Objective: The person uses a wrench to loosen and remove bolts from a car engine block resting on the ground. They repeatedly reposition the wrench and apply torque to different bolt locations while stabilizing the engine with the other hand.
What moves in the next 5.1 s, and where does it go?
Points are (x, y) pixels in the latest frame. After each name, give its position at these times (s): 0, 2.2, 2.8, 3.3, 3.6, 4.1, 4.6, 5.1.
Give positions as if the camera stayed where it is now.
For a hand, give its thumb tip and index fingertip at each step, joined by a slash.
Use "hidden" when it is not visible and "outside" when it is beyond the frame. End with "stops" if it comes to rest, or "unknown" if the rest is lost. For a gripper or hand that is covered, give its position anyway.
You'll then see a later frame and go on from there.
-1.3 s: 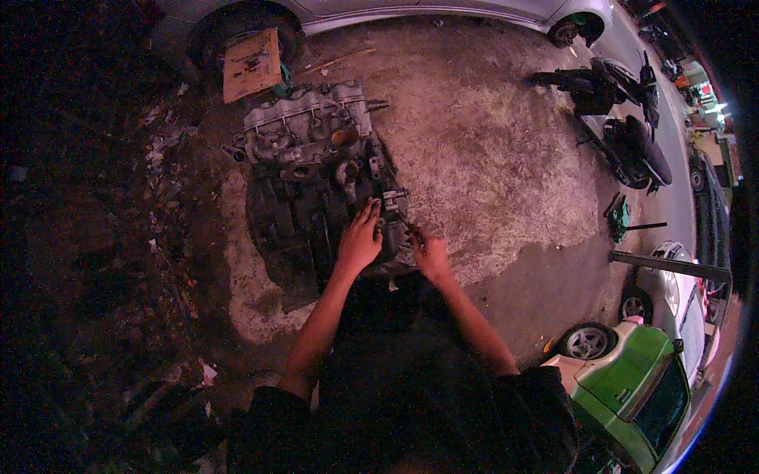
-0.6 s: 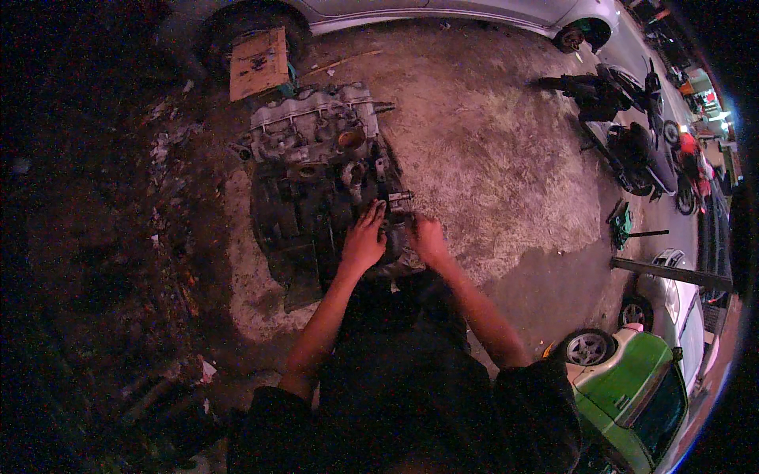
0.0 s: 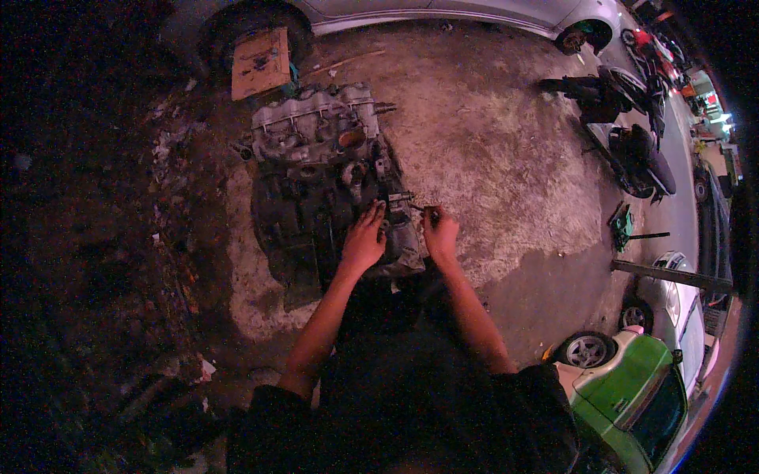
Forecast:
metal wrench: (422, 210) (411, 208) (420, 210) (415, 228) (413, 229) (412, 229) (413, 210) (419, 223)
right hand: (426, 213)/(428, 211) (408, 228)/(409, 213) (422, 214)/(424, 214) (419, 238)/(418, 228) (415, 242)/(415, 230) (409, 239)/(411, 229) (409, 214)/(413, 211) (422, 228)/(422, 222)

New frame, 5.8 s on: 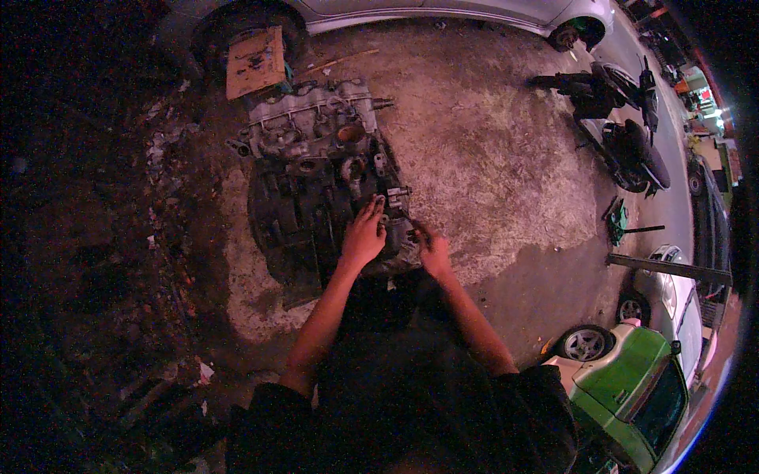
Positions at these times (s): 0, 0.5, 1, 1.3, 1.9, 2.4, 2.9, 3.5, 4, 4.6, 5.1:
metal wrench: (412, 222) (410, 223) (410, 222) (410, 223) (408, 210) (420, 201) (415, 225) (408, 222) (410, 201) (417, 221) (410, 224)
right hand: (417, 234)/(416, 224) (413, 236)/(412, 225) (413, 237)/(412, 225) (411, 242)/(410, 223) (405, 222)/(407, 212) (423, 203)/(426, 200) (416, 234)/(417, 224) (408, 238)/(410, 224) (409, 204)/(413, 200) (420, 229)/(419, 221) (413, 236)/(413, 225)

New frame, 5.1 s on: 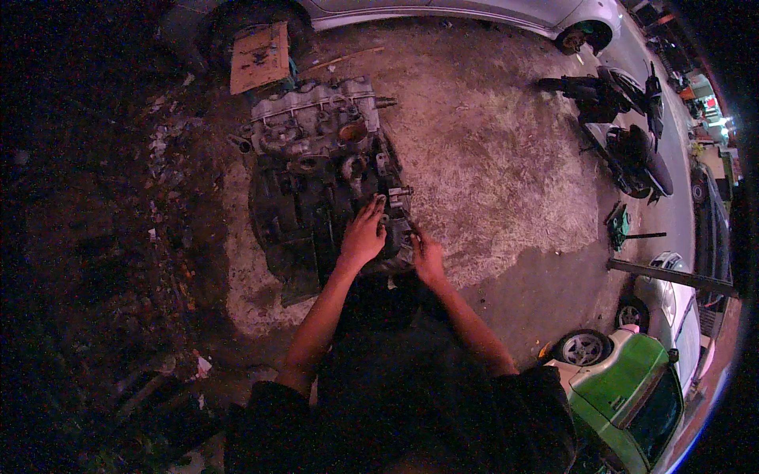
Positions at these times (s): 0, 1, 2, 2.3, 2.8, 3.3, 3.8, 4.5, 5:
metal wrench: (410, 224) (408, 204) (411, 221) (409, 222) (412, 205) (419, 216) (415, 224) (410, 225) (411, 204)
right hand: (413, 236)/(414, 225) (406, 213)/(410, 205) (415, 238)/(415, 227) (410, 237)/(413, 227) (409, 210)/(413, 206) (422, 221)/(423, 219) (418, 234)/(422, 227) (407, 241)/(412, 222) (408, 209)/(415, 203)

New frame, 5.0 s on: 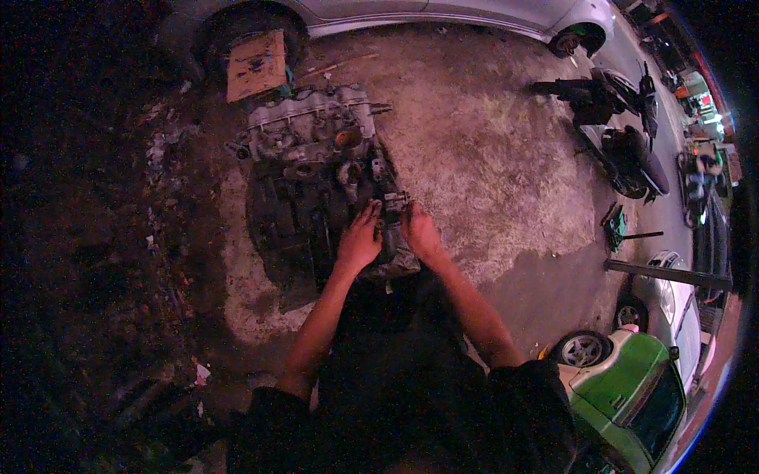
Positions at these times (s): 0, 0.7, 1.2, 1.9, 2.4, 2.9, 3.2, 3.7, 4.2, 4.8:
metal wrench: (407, 209) (414, 228) (408, 230) (406, 206) (416, 208) (411, 228) (407, 227) (407, 225) (412, 205) (408, 225)
right hand: (404, 214)/(410, 208) (416, 234)/(419, 230) (410, 246)/(417, 227) (405, 225)/(412, 199) (422, 216)/(423, 211) (415, 238)/(413, 227) (410, 241)/(408, 232) (403, 237)/(406, 227) (412, 209)/(414, 206) (413, 236)/(414, 228)

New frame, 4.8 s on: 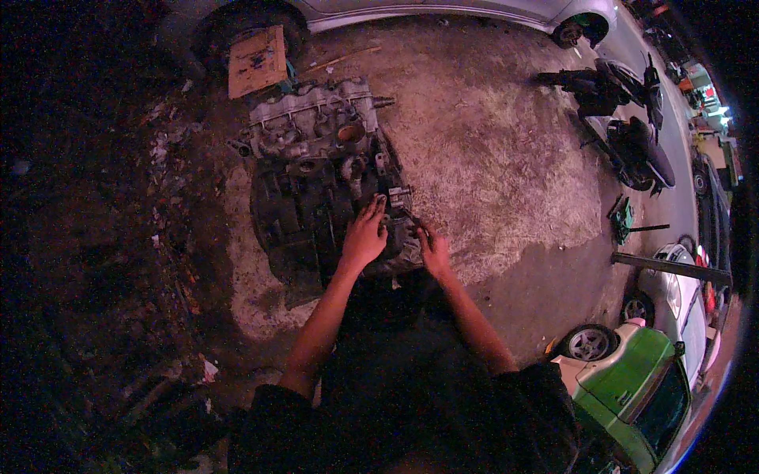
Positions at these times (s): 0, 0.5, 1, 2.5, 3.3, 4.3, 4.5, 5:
metal wrench: (414, 219) (412, 222) (412, 216) (413, 217) (411, 187) (421, 195) (417, 216) (414, 225)
right hand: (419, 230)/(420, 222) (413, 236)/(414, 227) (409, 228)/(412, 217) (413, 226)/(415, 220) (413, 185)/(415, 184) (425, 190)/(424, 194) (422, 220)/(422, 217) (413, 234)/(415, 226)

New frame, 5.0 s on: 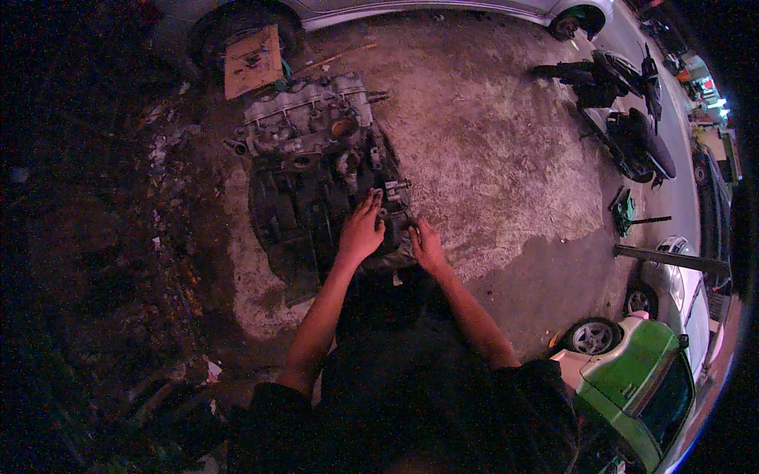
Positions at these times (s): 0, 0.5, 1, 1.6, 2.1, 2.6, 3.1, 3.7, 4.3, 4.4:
metal wrench: (412, 219) (410, 218) (410, 218) (408, 213) (406, 198) (412, 212) (406, 216) (404, 216) (408, 214) (410, 212)
right hand: (411, 229)/(413, 221) (410, 233)/(411, 218) (410, 232)/(410, 216) (405, 217)/(408, 217) (403, 197)/(405, 201) (416, 213)/(418, 217) (406, 225)/(408, 221) (401, 226)/(402, 218) (403, 220)/(402, 216) (402, 216)/(402, 211)

